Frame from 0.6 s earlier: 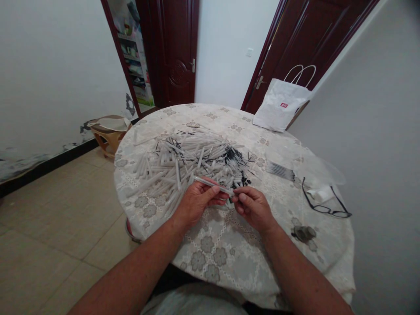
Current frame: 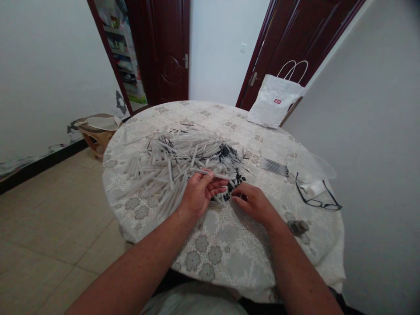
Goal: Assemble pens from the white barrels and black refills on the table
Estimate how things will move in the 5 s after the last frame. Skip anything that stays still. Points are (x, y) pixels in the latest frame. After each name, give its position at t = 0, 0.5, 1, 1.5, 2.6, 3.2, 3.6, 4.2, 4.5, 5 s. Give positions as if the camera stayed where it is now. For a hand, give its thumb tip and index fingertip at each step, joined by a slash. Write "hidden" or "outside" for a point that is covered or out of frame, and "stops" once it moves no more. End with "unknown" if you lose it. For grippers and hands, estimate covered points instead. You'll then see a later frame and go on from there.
white pen barrel: (213, 174) (213, 176) (216, 178) (216, 178) (217, 181) (216, 181) (218, 181) (222, 182) (257, 164) (267, 161)
left hand: (215, 173)/(211, 175) (216, 176)/(211, 176) (220, 178)/(214, 178) (220, 179)/(217, 179) (223, 182)/(220, 183) (222, 182)/(221, 183) (223, 182)/(221, 183) (231, 185)/(228, 187) (234, 190)/(236, 188) (243, 192)/(245, 190)
right hand: (234, 198)/(233, 198) (227, 198)/(228, 198) (237, 185)/(237, 185) (236, 186)/(235, 185) (240, 186)/(234, 195) (236, 189)/(234, 189) (238, 189)/(235, 192) (236, 191)/(232, 188) (263, 177)/(259, 173) (273, 173)/(271, 170)

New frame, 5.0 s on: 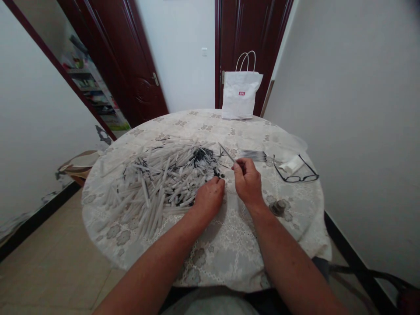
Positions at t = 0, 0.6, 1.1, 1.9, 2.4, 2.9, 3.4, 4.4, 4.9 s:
white pen barrel: (229, 156) (227, 156) (203, 175) (196, 177) (199, 178) (205, 185) (251, 161) hidden hidden
left hand: (220, 190)/(223, 187) (217, 182)/(220, 178) (175, 171)/(175, 169) (181, 172)/(182, 172) (185, 173)/(187, 172) (195, 178)/(197, 180) (190, 175)/(192, 178) (201, 197)/(204, 196) (236, 237)/(232, 234)
right hand: (237, 165)/(236, 162) (235, 166)/(234, 164) (218, 182)/(215, 179) (211, 186)/(207, 181) (212, 182)/(210, 183) (219, 188)/(218, 187) (252, 162)/(252, 163) unknown

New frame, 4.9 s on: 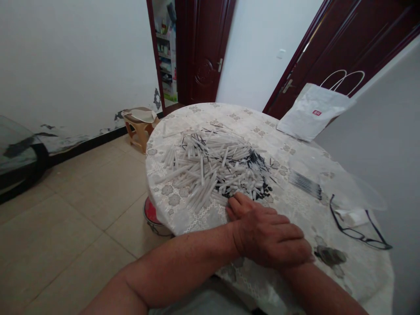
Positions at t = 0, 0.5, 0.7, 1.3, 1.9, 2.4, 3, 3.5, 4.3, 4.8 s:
white pen barrel: hidden hidden hidden hidden (258, 188) (256, 177) (245, 164) (255, 180) (244, 165) (245, 165)
black pen refill: hidden hidden hidden hidden hidden (292, 177) (279, 176) (291, 172) (275, 176) (273, 176)
left hand: (310, 264)/(299, 256) (283, 209)/(283, 211) (260, 180)/(263, 180) (267, 189)/(266, 188) (261, 180)/(257, 173) (258, 171)/(254, 170) (245, 162)/(243, 165) (259, 171)/(254, 167) (244, 161)/(242, 165) (245, 161)/(243, 165)

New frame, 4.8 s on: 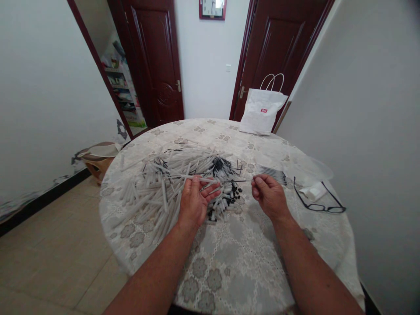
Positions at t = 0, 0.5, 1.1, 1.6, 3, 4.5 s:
white pen barrel: (201, 179) (202, 180) (211, 183) (212, 185) (216, 186) (217, 187)
left hand: (198, 176)/(200, 180) (199, 177)/(201, 181) (211, 180)/(210, 183) (213, 182)/(211, 186) (217, 184)/(214, 185) (220, 186)/(218, 187)
right hand: (256, 179)/(255, 180) (256, 179)/(254, 180) (246, 191)/(243, 187) (244, 190)/(244, 190) (233, 193)/(234, 190) (237, 192)/(237, 193)

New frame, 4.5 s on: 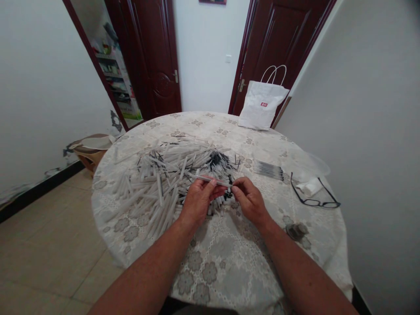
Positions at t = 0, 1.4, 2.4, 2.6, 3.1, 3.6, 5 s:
white pen barrel: (214, 182) (222, 183) (238, 173) (239, 173) (234, 178) (230, 179) (217, 182)
left hand: (217, 180)/(215, 182) (228, 186)/(224, 187) (227, 195)/(229, 193) (224, 188)/(229, 179) (214, 179)/(216, 176) (212, 181)/(215, 178) (206, 173)/(206, 174)
right hand: (235, 187)/(234, 188) (235, 189)/(231, 189) (246, 180)/(243, 179) (252, 178)/(248, 177) (252, 181)/(248, 180) (250, 182)/(246, 182) (229, 191)/(225, 193)

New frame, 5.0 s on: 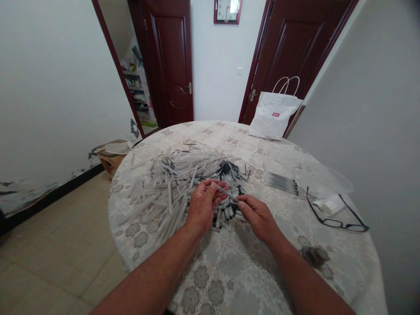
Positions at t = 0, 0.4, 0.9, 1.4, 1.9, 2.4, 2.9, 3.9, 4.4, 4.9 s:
white pen barrel: (226, 193) (231, 197) (280, 185) hidden hidden hidden hidden hidden hidden hidden
left hand: (216, 183)/(216, 184) (227, 190)/(226, 189) (228, 195)/(229, 194) (227, 196)/(229, 196) (226, 197)/(230, 197) (243, 231)/(246, 230) (230, 235)/(234, 232) (220, 187)/(218, 185) (222, 188)/(222, 187) (223, 189)/(223, 188)
right hand: (239, 204)/(234, 205) (238, 204)/(235, 205) (279, 190)/(277, 191) (280, 187)/(278, 188) (279, 187)/(278, 188) (226, 186)/(218, 178) (198, 191)/(192, 192) (253, 192)/(251, 188) (247, 187)/(246, 184) (247, 184)/(247, 184)

